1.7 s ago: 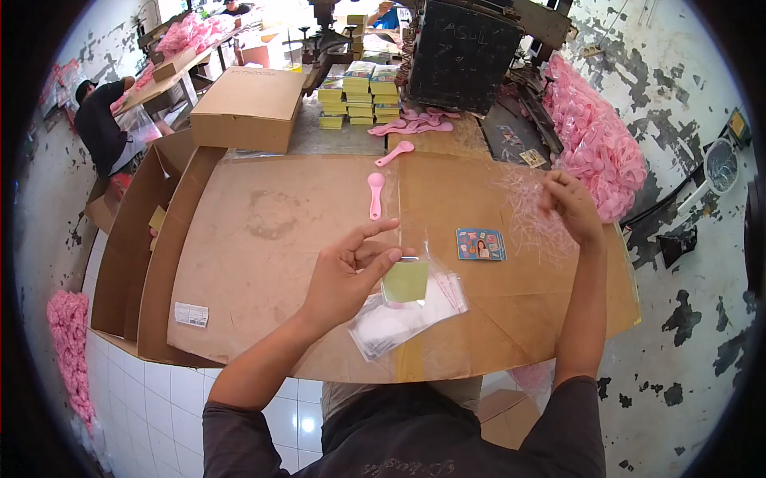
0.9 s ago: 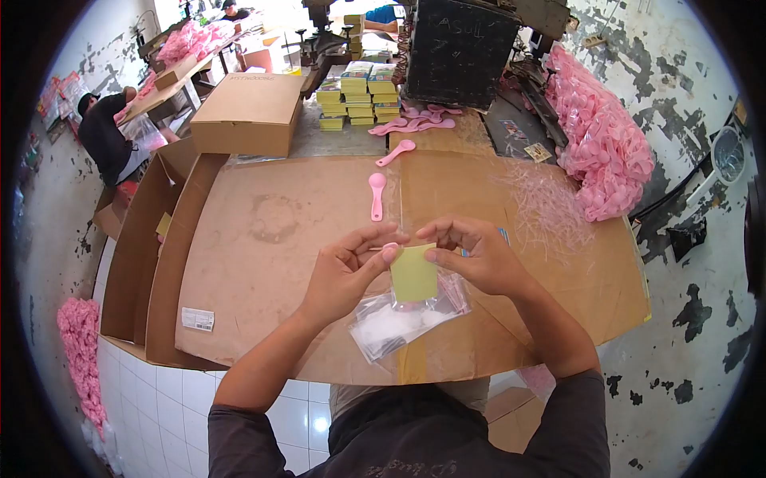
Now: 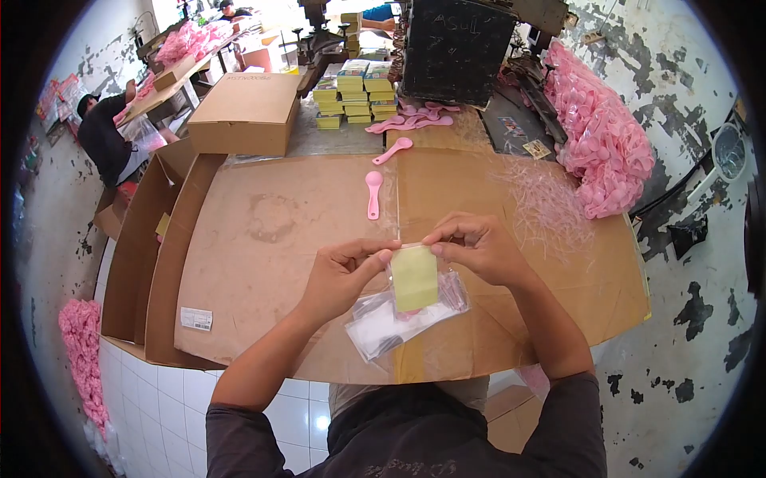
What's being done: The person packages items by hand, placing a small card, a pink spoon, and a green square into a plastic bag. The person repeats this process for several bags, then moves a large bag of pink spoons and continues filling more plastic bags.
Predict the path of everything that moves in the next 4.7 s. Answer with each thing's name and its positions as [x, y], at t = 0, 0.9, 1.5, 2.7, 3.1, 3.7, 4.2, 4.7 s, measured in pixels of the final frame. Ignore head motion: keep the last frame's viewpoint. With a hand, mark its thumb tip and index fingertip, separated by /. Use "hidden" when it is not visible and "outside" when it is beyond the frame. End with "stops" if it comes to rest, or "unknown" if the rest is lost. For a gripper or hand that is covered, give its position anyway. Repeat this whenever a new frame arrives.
clear packet with green card and pink spoon: [415, 278] [310, 179] [177, 214] stops
clear plastic bag: hidden hidden hidden [406, 255] [406, 279] [391, 270] [384, 267] [393, 285]
blue picture card with green back: [486, 244] [486, 244] [483, 239] [457, 238] [428, 262] [362, 274] [345, 263] [370, 287]
pink plastic spoon: [373, 194] [373, 194] [373, 194] [373, 194] [373, 194] [373, 194] [417, 204] [407, 221]
left hand: [385, 254]/[396, 246] [283, 198]/[288, 182] [410, 277]/[400, 260] [391, 250]/[389, 234] [409, 275]/[410, 248] [387, 249]/[386, 232] [377, 242]/[379, 230] [390, 253]/[396, 244]
right hand: [436, 246]/[427, 243] [464, 220]/[461, 195] [488, 236]/[491, 225] [459, 241]/[456, 223] [439, 262]/[430, 240] [403, 213]/[389, 207] [415, 187]/[405, 171] [415, 204]/[415, 171]

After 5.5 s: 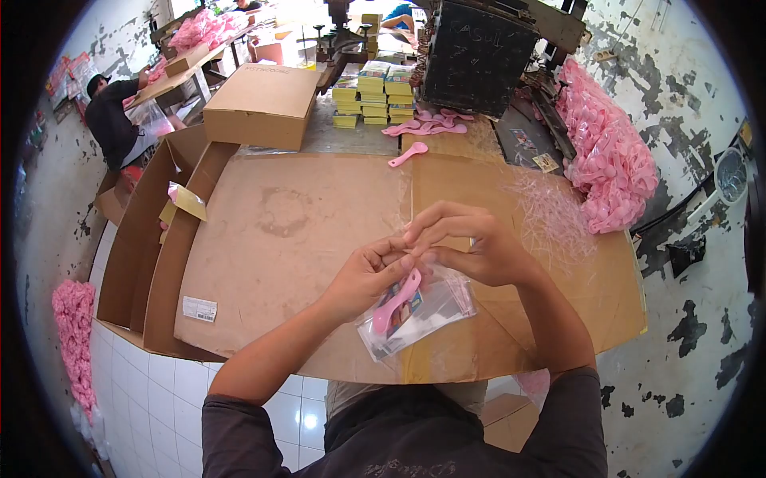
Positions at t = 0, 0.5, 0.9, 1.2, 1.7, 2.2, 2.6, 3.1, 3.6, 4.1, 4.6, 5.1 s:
clear plastic bag: [399, 299] [417, 262] [407, 292] [405, 297] [407, 277] [420, 279] [426, 277] [426, 279] [425, 282] [422, 271] [359, 259] [140, 202]
blue picture card with green back: [400, 304] [424, 273] [407, 294] [405, 300] [407, 280] [420, 279] [426, 277] [426, 279] [425, 282] [422, 271] [359, 259] [141, 205]
pink plastic spoon: [396, 302] [419, 257] [418, 255] [416, 254] [415, 252] [419, 252] hidden hidden hidden hidden [364, 301] hidden
left hand: [412, 262]/[423, 251] [417, 269]/[416, 230] [416, 266]/[411, 233] [420, 274]/[411, 232] [406, 253]/[405, 230] [413, 250]/[418, 235] [400, 255]/[409, 241] [401, 262]/[412, 250] [404, 258]/[410, 250] [401, 250]/[401, 233] [343, 261]/[341, 255] [166, 189]/[156, 196]
right hand: [431, 261]/[424, 254] [436, 239]/[431, 227] [424, 237]/[423, 227] [427, 231]/[425, 218] [575, 197]/[573, 181] [434, 261]/[423, 244] [445, 251]/[438, 248] [450, 254]/[441, 250] [451, 262]/[441, 256] [438, 268]/[427, 248] [454, 264]/[446, 249] [473, 268]/[467, 257]

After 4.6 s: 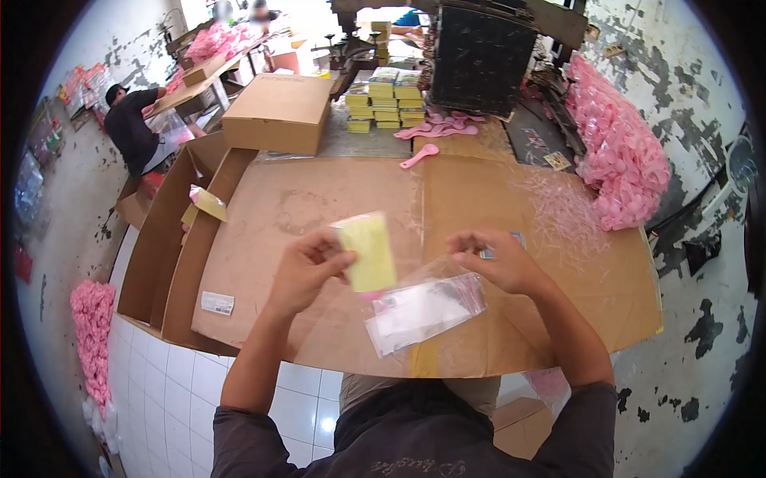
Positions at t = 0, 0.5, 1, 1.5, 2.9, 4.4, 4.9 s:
clear plastic bag: [366, 253] [163, 204] hidden hidden hidden hidden hidden
blue picture card with green back: [366, 253] [163, 206] hidden hidden hidden hidden hidden
pile of pink plastic spoons: [438, 127] [438, 127] [438, 127] [438, 127] [419, 158] [454, 176] [454, 176]
clear plastic bag: hidden hidden hidden hidden hidden [433, 283] [419, 277]
blue picture card with green back: [503, 245] [503, 245] [503, 245] [503, 245] [503, 245] [508, 241] [480, 236]
left hand: [351, 255]/[350, 250] [187, 191]/[178, 198] [149, 192]/[139, 189] [408, 305]/[417, 253] [416, 321]/[430, 265] [430, 284]/[427, 259] [419, 266]/[416, 260]
right hand: [459, 258]/[452, 244] [480, 263]/[474, 253] [502, 241]/[501, 227] [476, 212]/[477, 189] [434, 170]/[438, 156] [508, 241]/[506, 228] [482, 237]/[480, 228]

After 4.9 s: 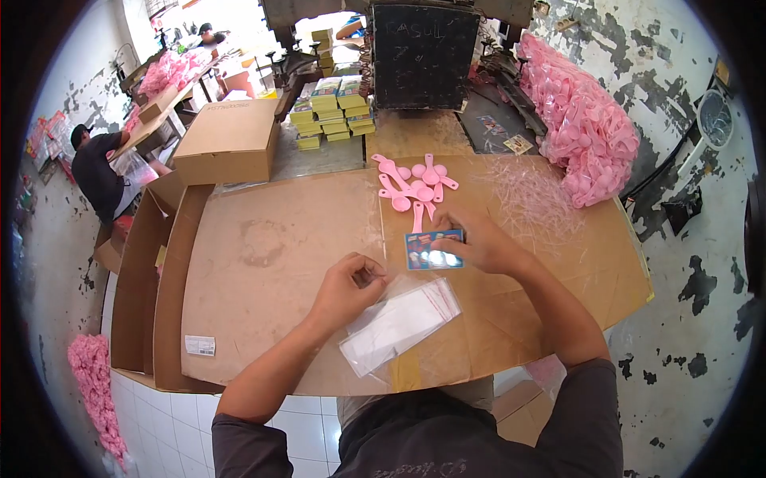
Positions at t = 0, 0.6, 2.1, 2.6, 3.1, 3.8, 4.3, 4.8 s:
clear plastic bag: [385, 293] [384, 272] [376, 294] [375, 293] [375, 307] [378, 273] [373, 305] [372, 312]
blue picture card with green back: [434, 250] [416, 245] [375, 295] [374, 294] [374, 309] [372, 310] [370, 311] [370, 316]
pink plastic spoon: [418, 217] [418, 217] [411, 229] [409, 233] [388, 248] [373, 274] [362, 284] [365, 276]
left hand: [383, 282]/[380, 276] [379, 269]/[373, 243] [382, 276]/[382, 257] [380, 274]/[382, 258] [381, 273]/[388, 265] [366, 278]/[366, 238] [367, 274]/[365, 242] [373, 285]/[369, 245]
right hand: [443, 244]/[440, 234] [431, 248]/[426, 225] [415, 225]/[421, 222] [414, 217]/[410, 195] [402, 238]/[399, 210] [391, 254]/[380, 249] [375, 243]/[364, 228] [378, 237]/[375, 225]

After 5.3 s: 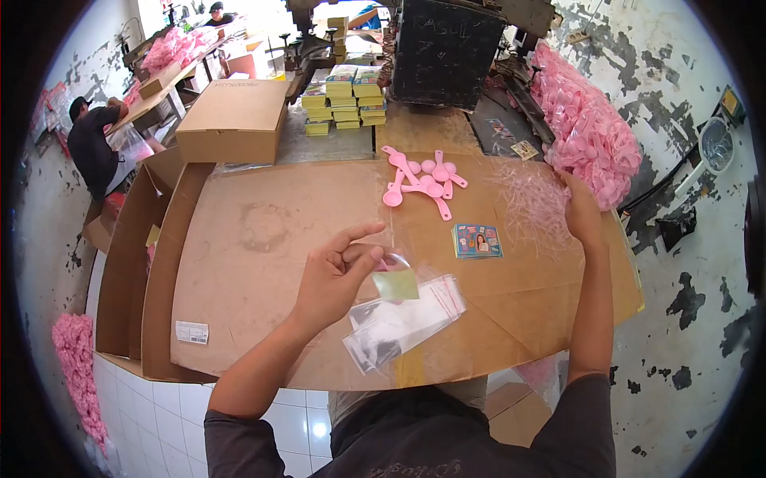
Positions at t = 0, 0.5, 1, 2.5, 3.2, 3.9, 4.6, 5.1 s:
clear plastic bag: [395, 280] [404, 285] [407, 286] [229, 171] hidden hidden hidden hidden
blue picture card with green back: [396, 284] [404, 287] [407, 289] [229, 171] hidden hidden hidden hidden
clear plastic bag: hidden hidden hidden hidden [406, 304] [389, 306] [411, 294] [398, 291]
blue picture card with green back: [478, 240] [478, 240] [478, 240] [478, 240] [483, 231] [446, 290] [467, 246] [424, 262]
left hand: [378, 252]/[382, 227] [383, 252]/[387, 231] [383, 256]/[392, 245] [206, 188]/[222, 170] [406, 288]/[400, 276] [394, 265]/[390, 249] [401, 274]/[394, 239] [400, 277]/[396, 244]
right hand: [571, 196]/[563, 175] [414, 259]/[401, 243] [423, 248]/[417, 242] [470, 226]/[469, 206] [485, 236]/[484, 227] [444, 291]/[437, 281] [461, 240]/[454, 222] [430, 251]/[426, 234]

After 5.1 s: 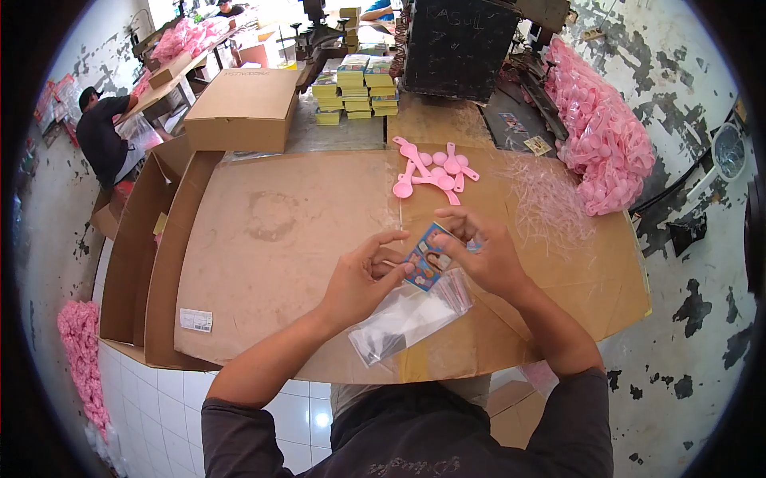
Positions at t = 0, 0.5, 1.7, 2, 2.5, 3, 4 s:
clear plastic bag: [405, 284] [402, 274] [393, 301] [397, 305] [416, 283] [400, 311] [412, 288]
blue picture card with green back: [431, 256] [400, 276] [395, 306] [402, 313] [418, 293] [399, 317] [412, 292]
pink plastic spoon: [450, 191] [449, 192] [395, 295] [396, 304] [415, 272] [413, 268] [409, 261]
left hand: [408, 270]/[405, 236] [398, 255]/[400, 238] [408, 266]/[417, 258] [403, 269]/[418, 255] [412, 279]/[416, 239] [403, 280]/[404, 246] [405, 260]/[412, 253]
right hand: [439, 245]/[435, 227] [450, 203]/[457, 195] [435, 244]/[397, 238] [435, 273]/[426, 265] [430, 249]/[422, 236] [410, 251]/[408, 239] [427, 267]/[420, 251]

